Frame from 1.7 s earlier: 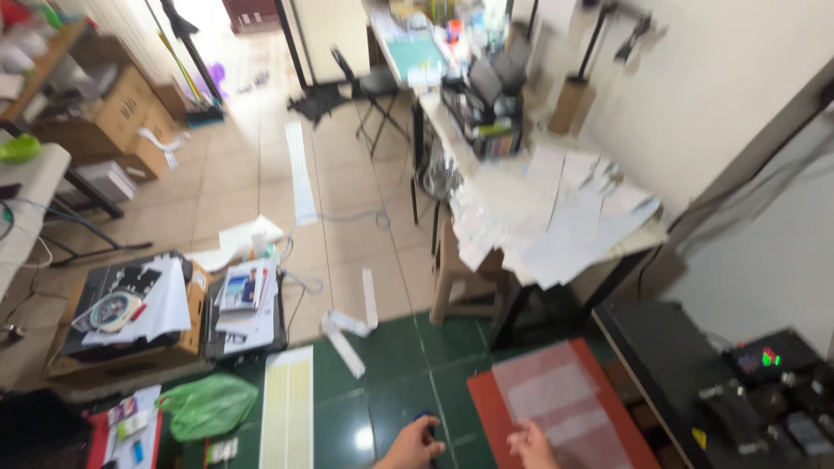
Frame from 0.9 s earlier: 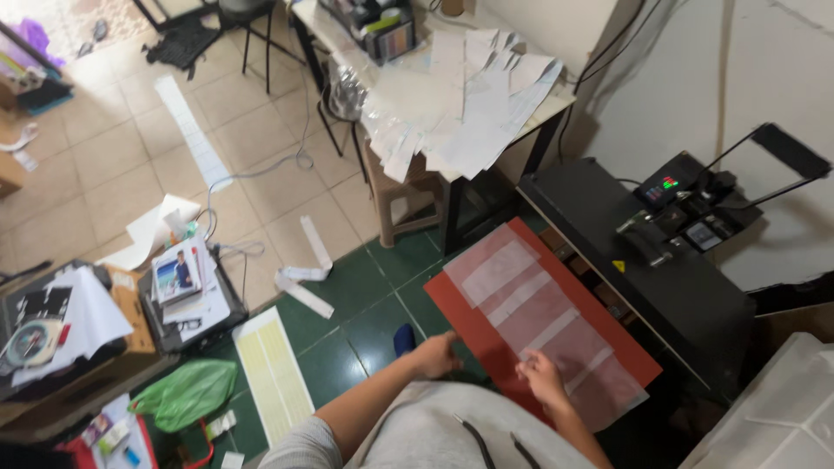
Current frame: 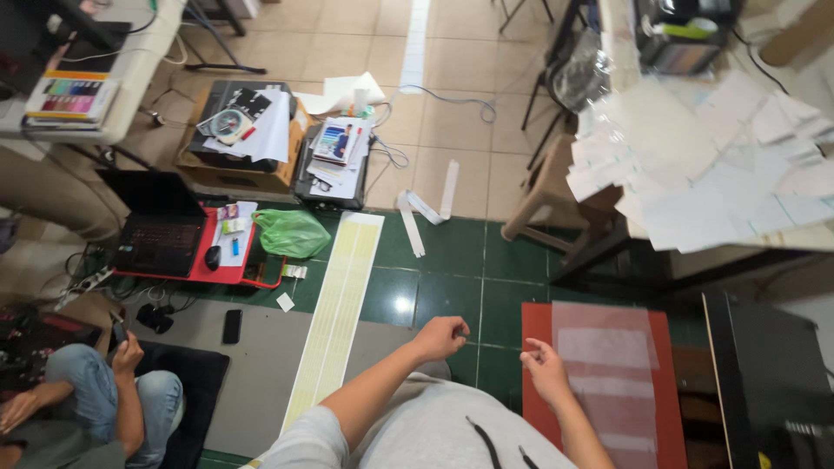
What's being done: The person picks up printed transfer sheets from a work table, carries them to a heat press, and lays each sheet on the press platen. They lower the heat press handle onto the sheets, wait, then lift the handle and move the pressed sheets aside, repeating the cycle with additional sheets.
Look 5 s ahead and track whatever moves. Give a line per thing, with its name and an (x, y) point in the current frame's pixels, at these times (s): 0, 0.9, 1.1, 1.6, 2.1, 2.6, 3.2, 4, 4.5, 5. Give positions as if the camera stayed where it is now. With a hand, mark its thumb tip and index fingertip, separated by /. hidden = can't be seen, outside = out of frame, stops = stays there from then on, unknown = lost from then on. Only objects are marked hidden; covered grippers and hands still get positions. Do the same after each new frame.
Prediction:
left hand: (463, 340)/(465, 332) (492, 236)/(497, 236) (505, 237)/(509, 238) (517, 287)/(544, 288) (538, 314)/(576, 330) (532, 365)/(566, 383) outside outside (550, 394)/(561, 409) (579, 354)/(582, 356)
right hand: (519, 351)/(523, 336) (537, 278)/(546, 274) (536, 285)/(546, 283) (535, 314)/(546, 320) (511, 372)/(522, 392) (529, 416)/(539, 441) outside outside outside (590, 396)/(596, 391)

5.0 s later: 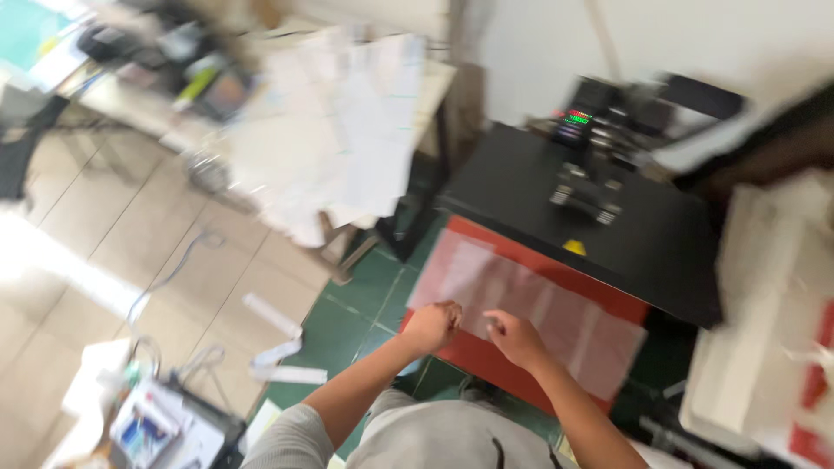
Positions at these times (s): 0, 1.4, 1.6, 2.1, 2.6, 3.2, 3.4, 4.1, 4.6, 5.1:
long printed transfer paper strip: (72, 270) (72, 270) (72, 270) (72, 270) (72, 270) (72, 270) (72, 270) (72, 270) (85, 250) (88, 245)
left hand: (452, 324)/(455, 323) (219, 310)/(214, 307) (214, 290)/(211, 283) (163, 292)/(162, 289) (22, 286)/(25, 285) outside outside outside (0, 232)/(2, 234) (2, 229)/(7, 230)
right hand: (492, 328)/(490, 316) (268, 254)/(272, 246) (263, 241)/(263, 225) (181, 244)/(174, 231) (67, 259)/(63, 244) outside outside outside outside outside

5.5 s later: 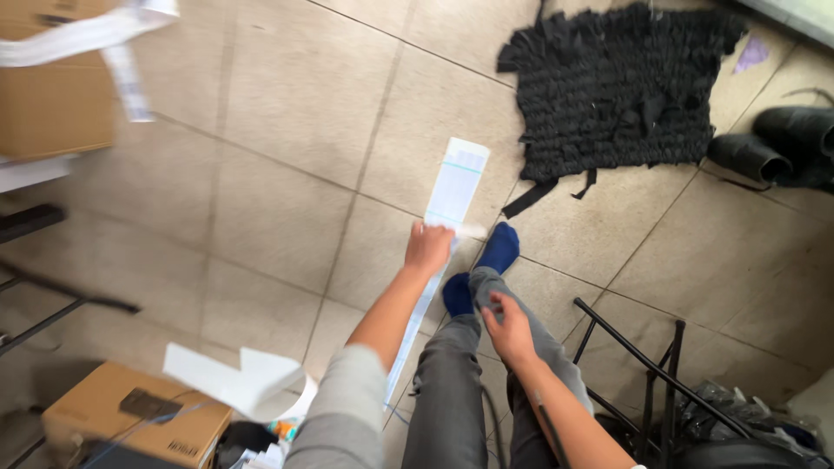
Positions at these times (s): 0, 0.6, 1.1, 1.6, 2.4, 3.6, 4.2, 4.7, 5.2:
long printed transfer paper strip: (420, 313) (438, 406) outside outside outside outside outside outside outside
left hand: (449, 236)/(452, 237) outside unknown
right hand: (480, 307)/(490, 286) outside unknown

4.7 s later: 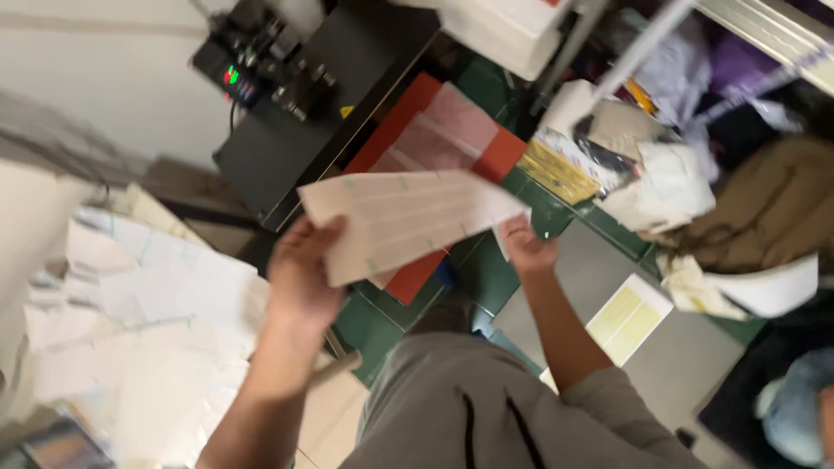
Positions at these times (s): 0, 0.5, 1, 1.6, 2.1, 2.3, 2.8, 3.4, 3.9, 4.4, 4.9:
long printed transfer paper strip: (417, 219) (459, 151) (458, 154) (439, 160) (446, 170) (445, 176) (442, 177) (433, 197) (428, 194) (423, 191) (425, 198)
left hand: (337, 225)/(344, 205) (359, 174)/(359, 164) (366, 248)/(365, 248) (346, 256)/(344, 264) (341, 270)/(339, 278) (338, 270)/(337, 278) (384, 237)/(359, 251) (382, 226)/(358, 248) (384, 228)/(359, 246) (390, 218)/(361, 235) (381, 284)/(361, 289)
right hand: (554, 215)/(539, 209) (603, 66)/(553, 73) (567, 6)/(529, 28) (509, 31)/(499, 36) (502, 56)/(501, 62) (507, 63)/(501, 66) (499, 63)/(491, 66) (501, 86)/(508, 89) (459, 120)/(456, 109) (463, 115)/(462, 104) (468, 120)/(458, 113)

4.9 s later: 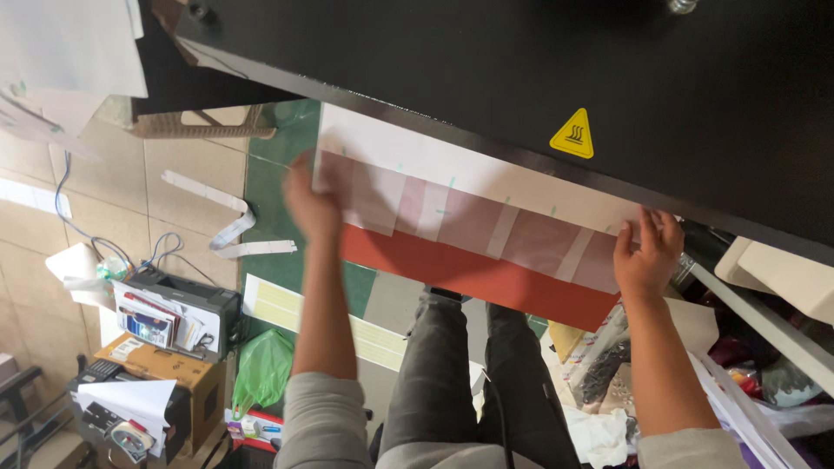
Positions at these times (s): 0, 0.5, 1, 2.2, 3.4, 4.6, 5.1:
long printed transfer paper strip: (489, 176) (481, 178) (476, 185) (475, 179) (527, 115) hidden hidden
red sliding press platen: (469, 224) (469, 224) (469, 224) (469, 224) (487, 185) outside outside
left hand: (331, 183)/(311, 154) (301, 218)/(307, 211) (535, 216)/(546, 209) (563, 216)/(567, 193) (470, 259)/(462, 239) (590, 169)/(619, 112) unknown
right hand: (627, 223)/(640, 205) (619, 219)/(635, 204) (616, 218)/(639, 201) (682, 208)/(672, 208) (491, 293)/(489, 279) (623, 195)/(645, 148) unknown

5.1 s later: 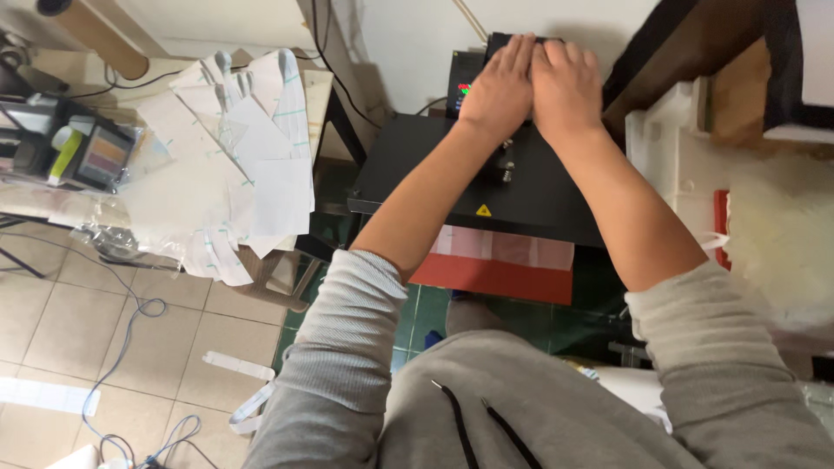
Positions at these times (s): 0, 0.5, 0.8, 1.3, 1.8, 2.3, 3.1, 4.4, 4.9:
black heat press handle: (532, 55) (543, 53) (540, 59) (509, 225) (487, 279) (482, 289) (473, 255) hidden hidden
left hand: (527, 81)/(535, 39) (534, 55)/(533, 48) (532, 65)/(532, 52) (504, 235)/(499, 234) (491, 283)/(486, 278) (486, 291)/(483, 288) (463, 267)/(466, 243) (275, 353)/(266, 346) (208, 336)/(199, 329)
right hand: (543, 77)/(538, 53) (544, 60)/(546, 44) (546, 72)/(542, 29) (517, 225)/(516, 219) (494, 277)/(495, 277) (491, 291)/(490, 294) (477, 254)/(480, 247) (291, 299)/(283, 287) (203, 195)/(211, 195)

